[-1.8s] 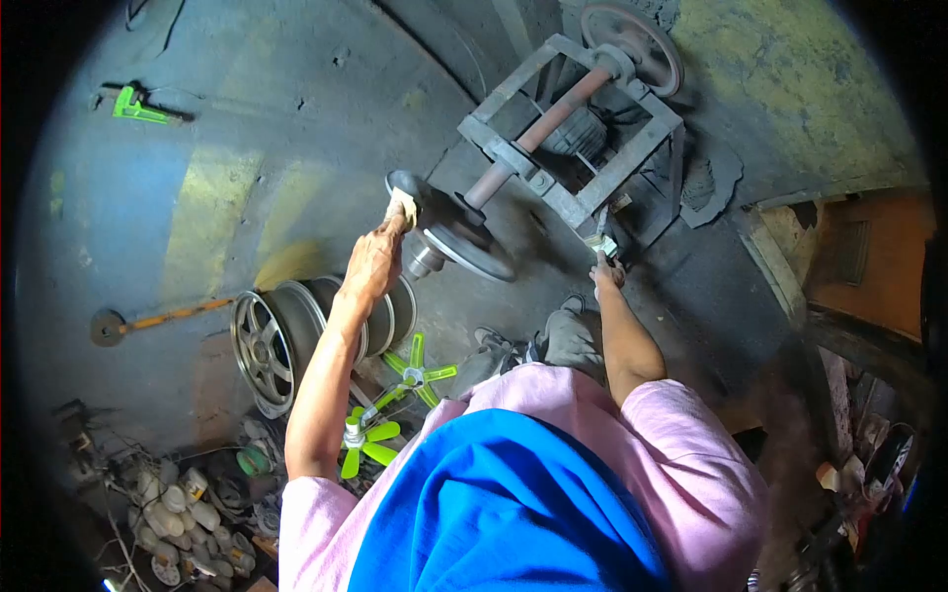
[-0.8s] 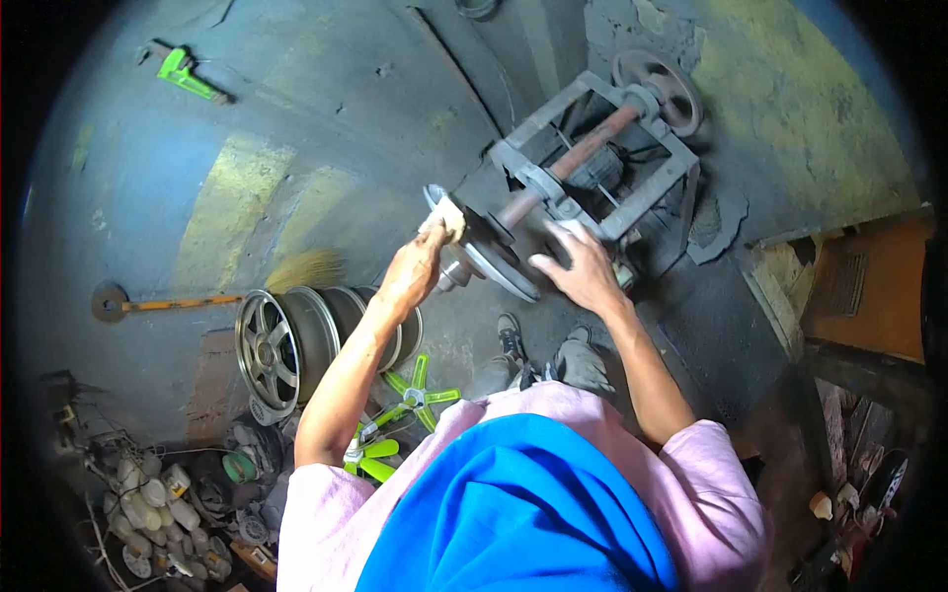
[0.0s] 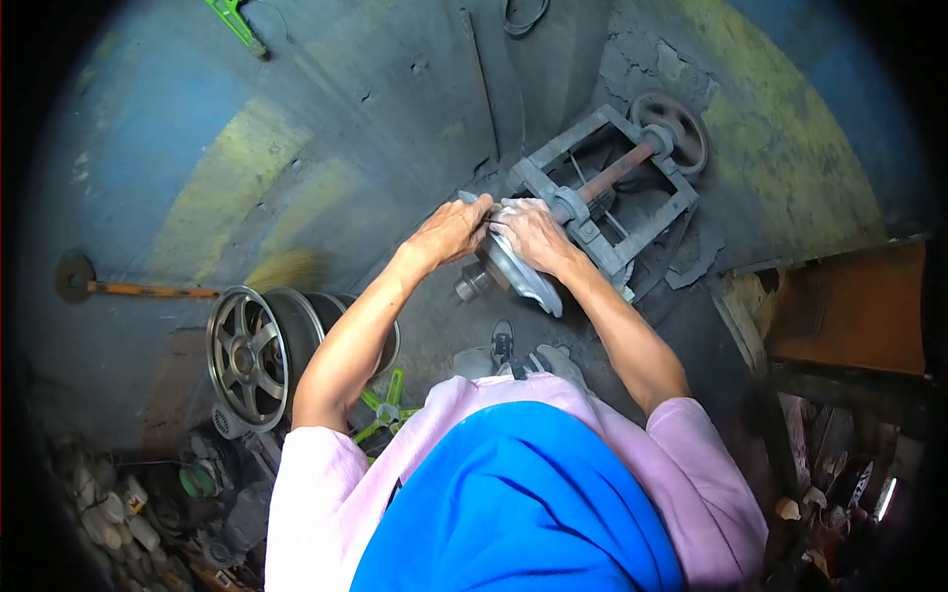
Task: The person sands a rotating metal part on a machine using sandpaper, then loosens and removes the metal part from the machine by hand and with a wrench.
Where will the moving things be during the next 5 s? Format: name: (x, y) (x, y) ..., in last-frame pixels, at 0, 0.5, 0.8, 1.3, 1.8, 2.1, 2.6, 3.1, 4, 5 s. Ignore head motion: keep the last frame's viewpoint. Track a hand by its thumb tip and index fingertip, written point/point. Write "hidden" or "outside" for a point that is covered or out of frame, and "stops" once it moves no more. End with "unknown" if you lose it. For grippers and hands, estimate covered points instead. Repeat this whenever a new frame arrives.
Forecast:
sandpaper piece: (484, 219) (478, 217) (475, 215) (474, 217) (664, 318) (614, 441) (612, 464) (624, 509) (636, 565) hidden
silver spoked wheel face: (512, 258) (513, 260) (513, 261) (514, 262) (510, 251) (514, 253) (511, 251) (513, 256) (513, 256) (528, 277)
left hand: (482, 227)/(482, 213) (478, 232)/(486, 219) (484, 235)/(490, 221) (486, 237)/(491, 226) (449, 196)/(449, 190) (468, 257)/(468, 232) (494, 295)/(495, 261) (492, 438)/(475, 428) (535, 450)/(529, 441) (512, 261)/(506, 236)
right hand: (499, 229)/(494, 223) (506, 233)/(500, 228) (507, 235)/(503, 229) (508, 238)/(506, 230) (665, 325)/(662, 322) (611, 439)/(606, 447) (612, 467)/(606, 469) (568, 535)/(562, 537) (630, 561)/(635, 563) (562, 411)/(559, 415)

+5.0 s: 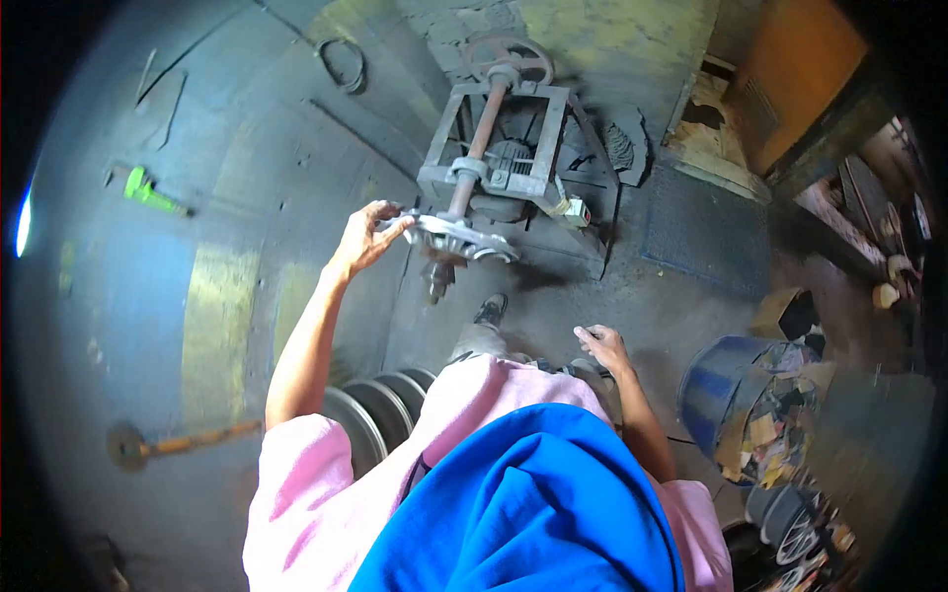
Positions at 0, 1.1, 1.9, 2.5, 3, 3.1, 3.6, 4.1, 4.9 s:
silver spoked wheel face: (456, 237) (372, 230) (372, 230) (423, 231) (423, 236) (426, 236) (428, 237) (430, 236) (431, 216)
green pipe wrench: (148, 192) (145, 192) (222, 167) (410, 315) (398, 284) (400, 281) (409, 282) (410, 286) (527, 150)
left hand: (408, 221)/(399, 211) (183, 196)/(190, 195) (290, 188)/(284, 215) (424, 228)/(435, 221) (437, 235)/(435, 234) (450, 238)/(449, 235) (459, 241)/(452, 233) (493, 259)/(478, 255) (419, 231)/(421, 229)
right hand: (578, 331)/(583, 339) (506, 344)/(507, 351) (333, 237)/(349, 217) (404, 316)/(402, 319) (389, 274)/(393, 287) (391, 270)/(395, 283) (395, 269)/(399, 281) (403, 275)/(404, 280) (523, 174)/(534, 175)

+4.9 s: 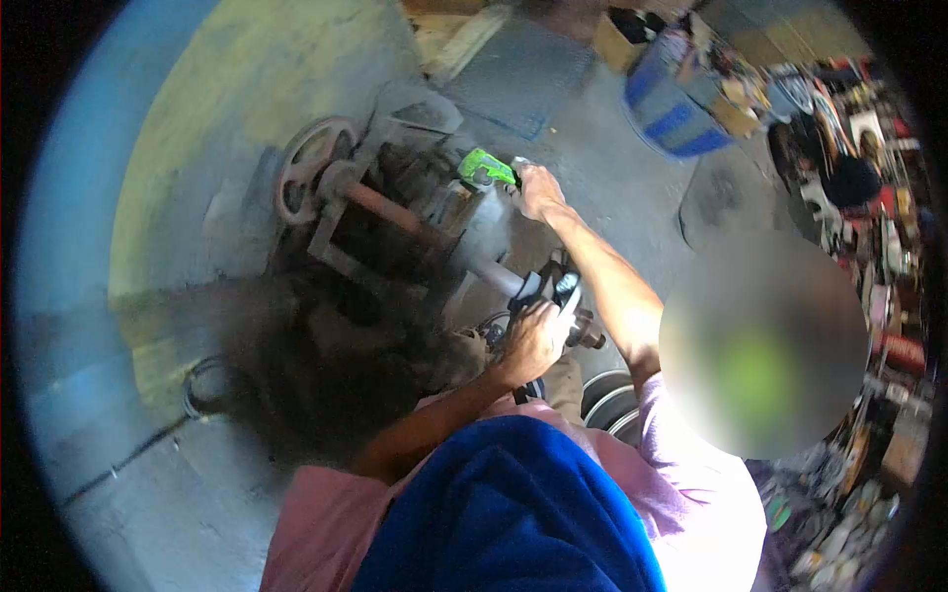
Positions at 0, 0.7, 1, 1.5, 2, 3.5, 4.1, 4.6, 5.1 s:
silver spoked wheel face: (551, 303) (563, 305) (575, 296) (576, 307) (572, 314) stops
right hand: (512, 187)/(515, 176) (528, 195)/(535, 180) (613, 295)/(607, 312) (598, 328)/(586, 318) (613, 319)/(603, 314) (601, 316)/(588, 325) (593, 320)/(573, 337) stops

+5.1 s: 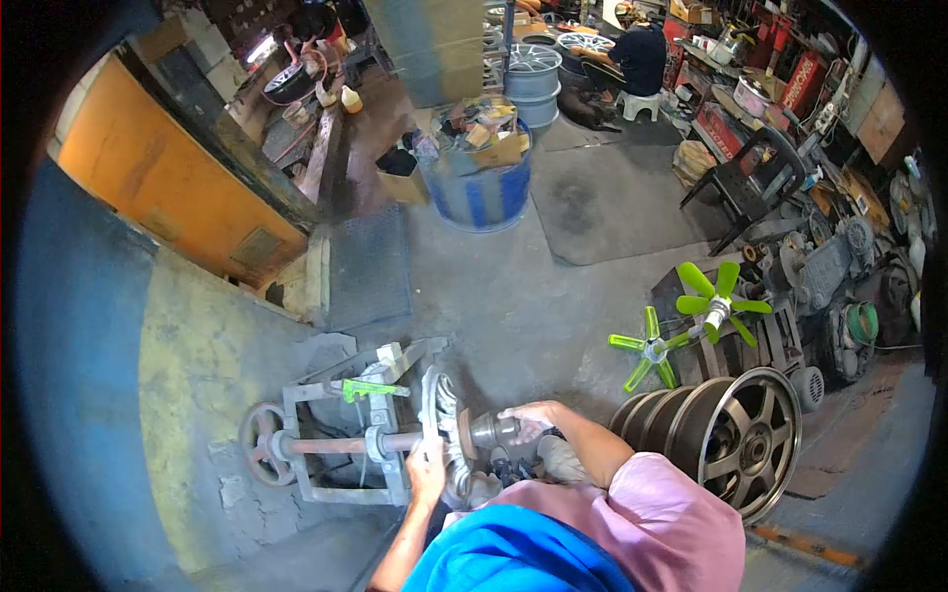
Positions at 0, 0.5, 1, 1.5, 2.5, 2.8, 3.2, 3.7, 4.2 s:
right hand: (498, 414)/(503, 431) (499, 417)/(506, 424) (497, 411)/(503, 446) (498, 421)/(502, 408) (502, 437)/(503, 415) (502, 414)/(504, 440) (502, 422)/(506, 419) (514, 443)/(508, 416) (509, 433)/(505, 421)

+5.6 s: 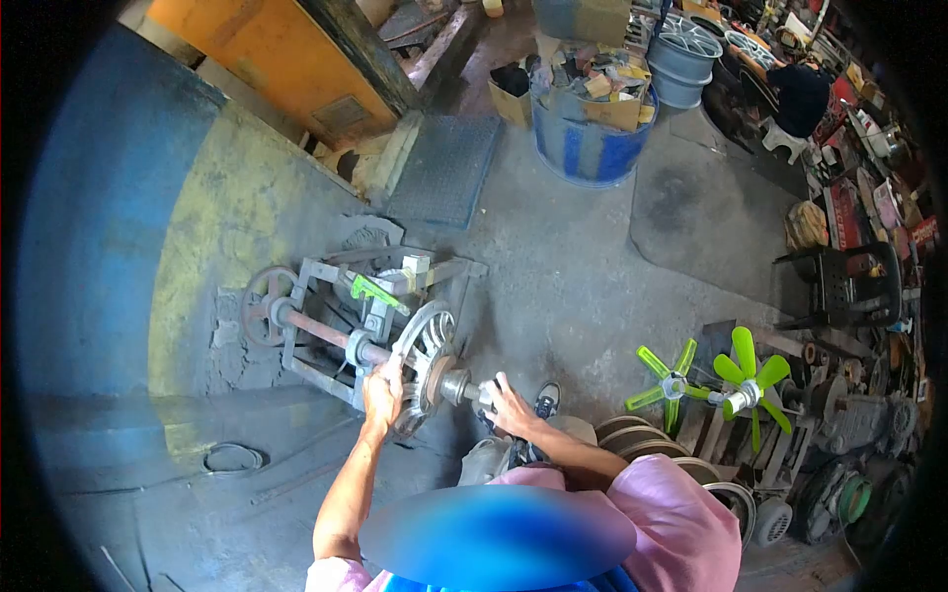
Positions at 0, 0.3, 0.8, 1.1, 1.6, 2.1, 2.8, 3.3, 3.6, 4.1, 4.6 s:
silver spoked wheel face: (419, 367) (421, 367) (423, 368) (422, 366) (424, 364) (420, 362) (413, 372) (413, 372) (413, 372) (413, 372) (399, 367)
steel hex nut: (486, 394) (487, 397) (487, 397) (492, 399) (500, 394) (506, 393) (521, 407) (397, 461) (361, 410) (362, 397) (356, 394)
steel spacer sleeve: (456, 386) (456, 386) (456, 386) (456, 386) (456, 386) (456, 386) (456, 386) (460, 386) (465, 384) (471, 383) (560, 409)
left hand: (397, 362)/(398, 377) (397, 361)/(398, 374) (395, 362)/(395, 376) (398, 362)/(398, 371) (395, 365)/(397, 375) (388, 369)/(380, 368) (492, 420)/(493, 420) (403, 472)/(391, 451) (365, 414)/(347, 407) (360, 393)/(349, 387) (375, 395)/(359, 384)
right hand: (485, 412)/(485, 384) (491, 378)/(478, 403) (479, 410)/(485, 379) (487, 382)/(477, 400) (485, 380)/(479, 393) (483, 410)/(486, 384) (508, 421)/(503, 397) (455, 415)/(469, 366) (443, 408)/(460, 368) (448, 405)/(464, 372) (536, 430)/(559, 394)

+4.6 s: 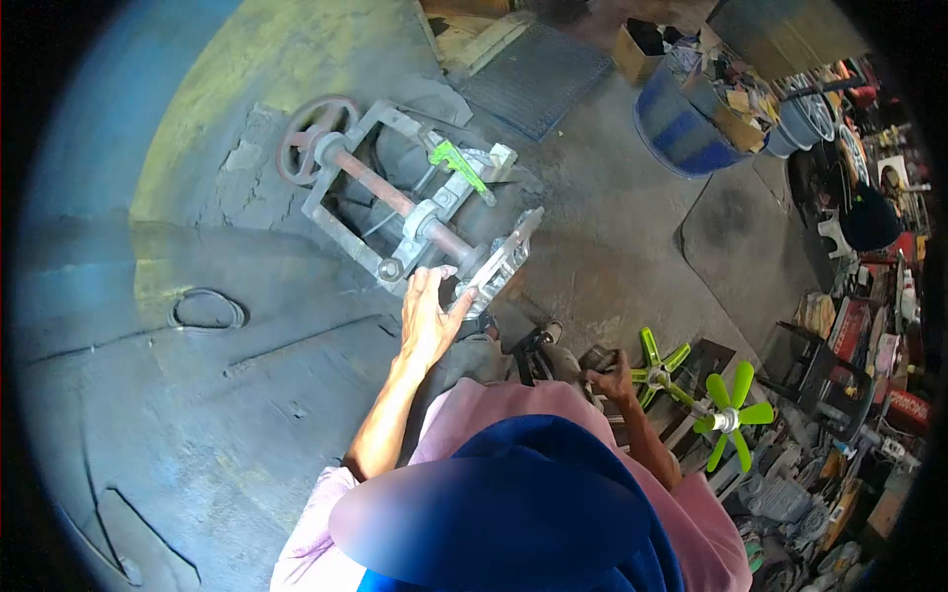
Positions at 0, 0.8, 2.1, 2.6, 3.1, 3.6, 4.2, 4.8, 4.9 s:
silver spoked wheel face: (498, 266) (478, 249) (510, 269) (515, 286) (497, 270) (459, 284) (461, 284) (521, 258) (530, 261)
steel spacer sleeve: (598, 363) (350, 269) (361, 252) stops
brown round backing disc: hidden hidden (511, 286) (560, 339) (625, 334) (344, 206) (315, 232) (339, 219) (339, 219)
left hand: (470, 291)/(453, 271) (353, 273)/(338, 260) (481, 296)/(480, 290) (486, 282)/(487, 276) (494, 295)/(487, 278) (501, 294)/(498, 278) (504, 292)/(498, 276) (486, 308)/(478, 277) (489, 310)/(481, 276)
right hand: (579, 376)/(605, 348) (375, 288)/(341, 243) (496, 311)/(528, 272) (555, 348)/(565, 329) (618, 332)/(637, 321) (351, 241)/(356, 169) (327, 260)/(315, 207) (650, 250)/(655, 251) (665, 318)/(673, 320)

